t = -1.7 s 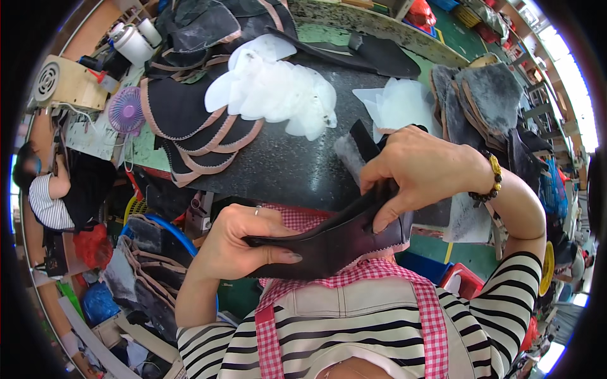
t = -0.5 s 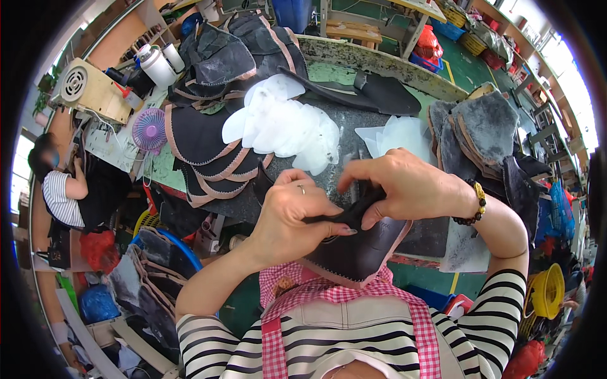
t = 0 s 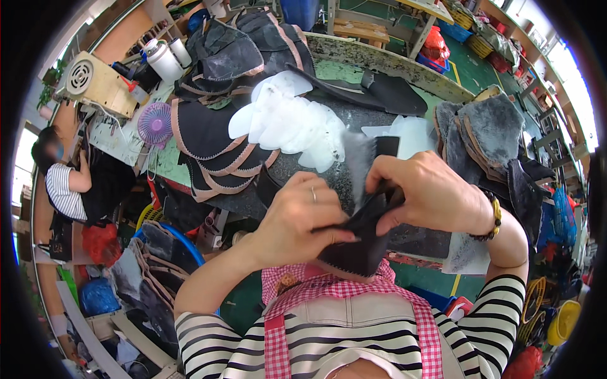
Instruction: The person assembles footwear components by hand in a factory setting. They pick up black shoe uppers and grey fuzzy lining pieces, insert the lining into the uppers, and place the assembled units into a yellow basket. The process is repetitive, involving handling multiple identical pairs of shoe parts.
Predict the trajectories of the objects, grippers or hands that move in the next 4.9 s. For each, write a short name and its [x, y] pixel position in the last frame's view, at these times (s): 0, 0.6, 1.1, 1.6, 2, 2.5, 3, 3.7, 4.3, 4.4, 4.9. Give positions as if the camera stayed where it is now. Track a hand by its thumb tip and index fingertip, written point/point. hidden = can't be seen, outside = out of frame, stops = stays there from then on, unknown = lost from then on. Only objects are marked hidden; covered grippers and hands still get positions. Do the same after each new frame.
black leather shoe upper with tan trim: [357, 248] [353, 231] [361, 248] [369, 257] [357, 267] [354, 273] [354, 290] [348, 291] [305, 135] [279, 108] [420, 244]
grey and black fuzzy lining: [360, 166] [358, 150] [360, 164] [370, 201] [354, 218] [352, 227] [396, 241] [392, 171] [384, 119] [361, 111] [347, 174]
left hand: [344, 237]/[338, 216] [338, 208]/[336, 189] [327, 228]/[338, 194] [342, 250]/[356, 222] [335, 248]/[328, 230] [355, 251]/[343, 232] [384, 276]/[373, 254] [378, 241]/[363, 240] [248, 144]/[249, 115] [265, 137]/[264, 106] [384, 226]/[389, 200]
right hand: [384, 224]/[381, 189] [392, 185]/[390, 111] [393, 175]/[400, 165] [398, 204]/[395, 185] [389, 214]/[389, 192] [387, 233]/[386, 208] [414, 264]/[408, 237] [390, 259]/[419, 227] [394, 191]/[397, 166] [374, 181]/[371, 154] [410, 143]/[405, 128]

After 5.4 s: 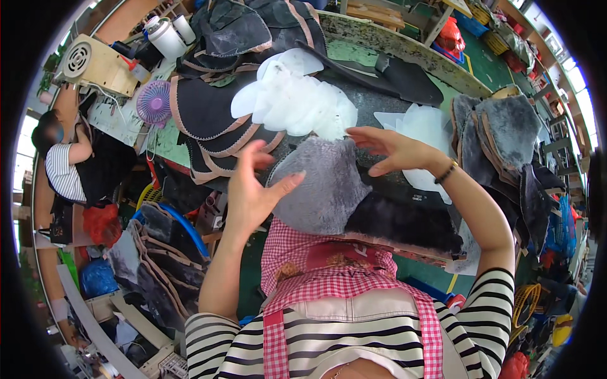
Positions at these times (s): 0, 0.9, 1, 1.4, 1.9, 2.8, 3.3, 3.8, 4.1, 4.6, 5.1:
black leather shoe upper with tan trim: [379, 243] [378, 246] [368, 244] [368, 251] [364, 245] [364, 131] [375, 151] [361, 169] [352, 171] [352, 189] [334, 177]
grey and black fuzzy lining: [356, 201] [361, 209] [363, 208] [364, 211] [362, 208] [351, 140] [347, 144] [344, 142] [338, 140] [329, 163] [315, 149]
left hand: [304, 182]/[273, 151] [317, 175]/[304, 171] [320, 173]/[305, 170] [325, 169]/[305, 170] [317, 163]/[303, 156] [293, 157]/[285, 142] [290, 168]/[274, 148] [325, 201]/[331, 177] [289, 196]/[311, 179] [326, 198]/[322, 180] [314, 164]/[302, 177]
right hand: [370, 175]/[349, 135] [351, 171]/[365, 164] [352, 172]/[367, 166] [339, 163]/[343, 156] [335, 171]/[335, 155] [383, 145]/[386, 141] [340, 175]/[359, 181] [378, 169]/[366, 158] [375, 163]/[366, 152] [376, 183]/[371, 173] [365, 183]/[354, 168]

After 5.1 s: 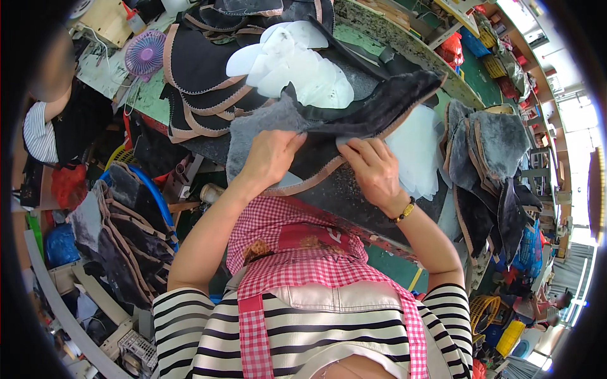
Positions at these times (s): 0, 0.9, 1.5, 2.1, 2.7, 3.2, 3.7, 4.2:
black leather shoe upper with tan trim: [321, 154] [332, 179] [355, 182] [387, 177] [392, 174] [404, 165] [337, 153] [323, 115]
grey and black fuzzy lining: [308, 121] [321, 142] [320, 151] [322, 152] [320, 151] [331, 155] hidden hidden
left hand: [305, 137]/[288, 148] [280, 192]/[303, 166] [325, 215]/[336, 182] [358, 187]/[370, 165] [363, 183]/[371, 166] [378, 174]/[375, 167] [310, 173]/[320, 151] [259, 8]/[290, 13]
right hand: [353, 165]/[345, 148] [370, 177]/[361, 168] [374, 191]/[365, 179] [408, 154]/[419, 152] [418, 165]/[424, 151] [440, 131]/[427, 130] [313, 70]/[363, 100] [358, 203]/[351, 167]

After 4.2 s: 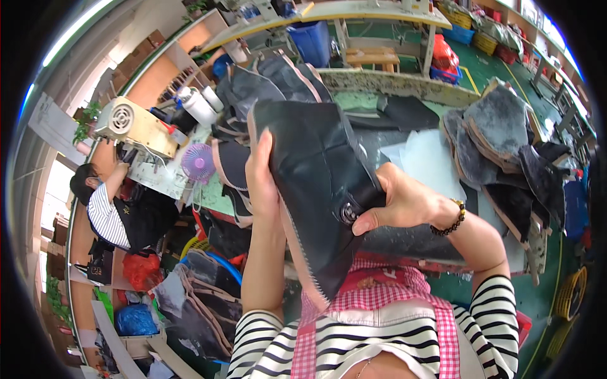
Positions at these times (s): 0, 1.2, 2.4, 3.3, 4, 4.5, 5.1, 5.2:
black leather shoe upper with tan trim: [249, 93] [249, 93] [248, 90] [367, 165] stops
white half-moon toe stiffener: hidden hidden [426, 161] [430, 168] [462, 126] [356, 204] [354, 218] [356, 218]
left hand: [258, 133]/[278, 125] [453, 203]/[450, 207] [250, 102]/[250, 103] [333, 229]/[345, 214] [411, 195]/[417, 186] [328, 192]/[333, 193] [333, 213]/[316, 197] [333, 210]/[315, 191]

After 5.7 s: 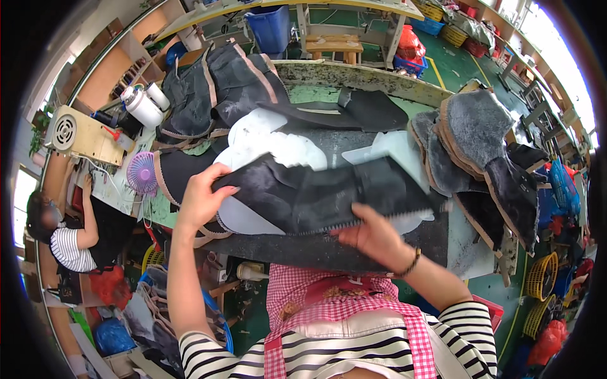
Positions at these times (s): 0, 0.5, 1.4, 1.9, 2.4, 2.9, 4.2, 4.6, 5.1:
black leather shoe upper with tan trim: [318, 197] [326, 226] [326, 226] [326, 226] [326, 226] [326, 226] [410, 310] [383, 121] [510, 168]
grey and black fuzzy lining: [351, 111] [351, 111] [351, 111] [351, 111] [351, 111] [351, 111] [351, 111] [357, 111] [364, 112]
white half-moon toe stiffener: [245, 218] [255, 233] [255, 233] [255, 233] [255, 233] [255, 233] hidden hidden [458, 255]
white notched heel stiffener: hidden [246, 149] [270, 150] [259, 134] [299, 167] [362, 223] hidden hidden hidden
left hand: [237, 190]/[234, 176] [242, 155]/[228, 144] [278, 138]/[276, 131] [253, 121]/[252, 120] [249, 175]/[252, 178] [342, 237]/[336, 240] [365, 308]/[371, 282] [374, 155]/[377, 158] [339, 128]/[333, 117]
right hand: [356, 206]/[339, 210] [316, 169]/[309, 165] [292, 139]/[296, 137] [300, 109]/[302, 112] [340, 165]/[332, 130] [375, 242]/[370, 227] [400, 315]/[412, 276] [435, 169]/[419, 141] [497, 248]/[505, 231]

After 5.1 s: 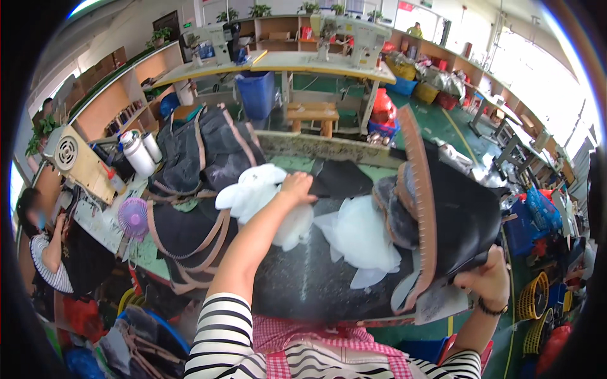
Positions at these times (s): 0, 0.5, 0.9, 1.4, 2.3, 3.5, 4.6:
black leather shoe upper with tan trim: [451, 213] [430, 231] [522, 196] [336, 285] [303, 307] [294, 335] [320, 335]
grey and black fuzzy lining: [332, 180] [291, 103] [318, 260] [316, 263] [312, 271] [308, 275] [322, 294]
left hand: [310, 195]/[305, 186] [291, 126]/[292, 115] [324, 296]/[334, 275] [264, 267]/[255, 261] [278, 300]/[280, 290] [277, 346]/[281, 326] [298, 331]/[297, 322]
right hand: [452, 281]/[458, 267] [447, 281]/[443, 268] [531, 240]/[531, 215] [382, 302]/[365, 284] [326, 310]/[315, 301] [319, 330]/[321, 309] [338, 327]/[327, 293]

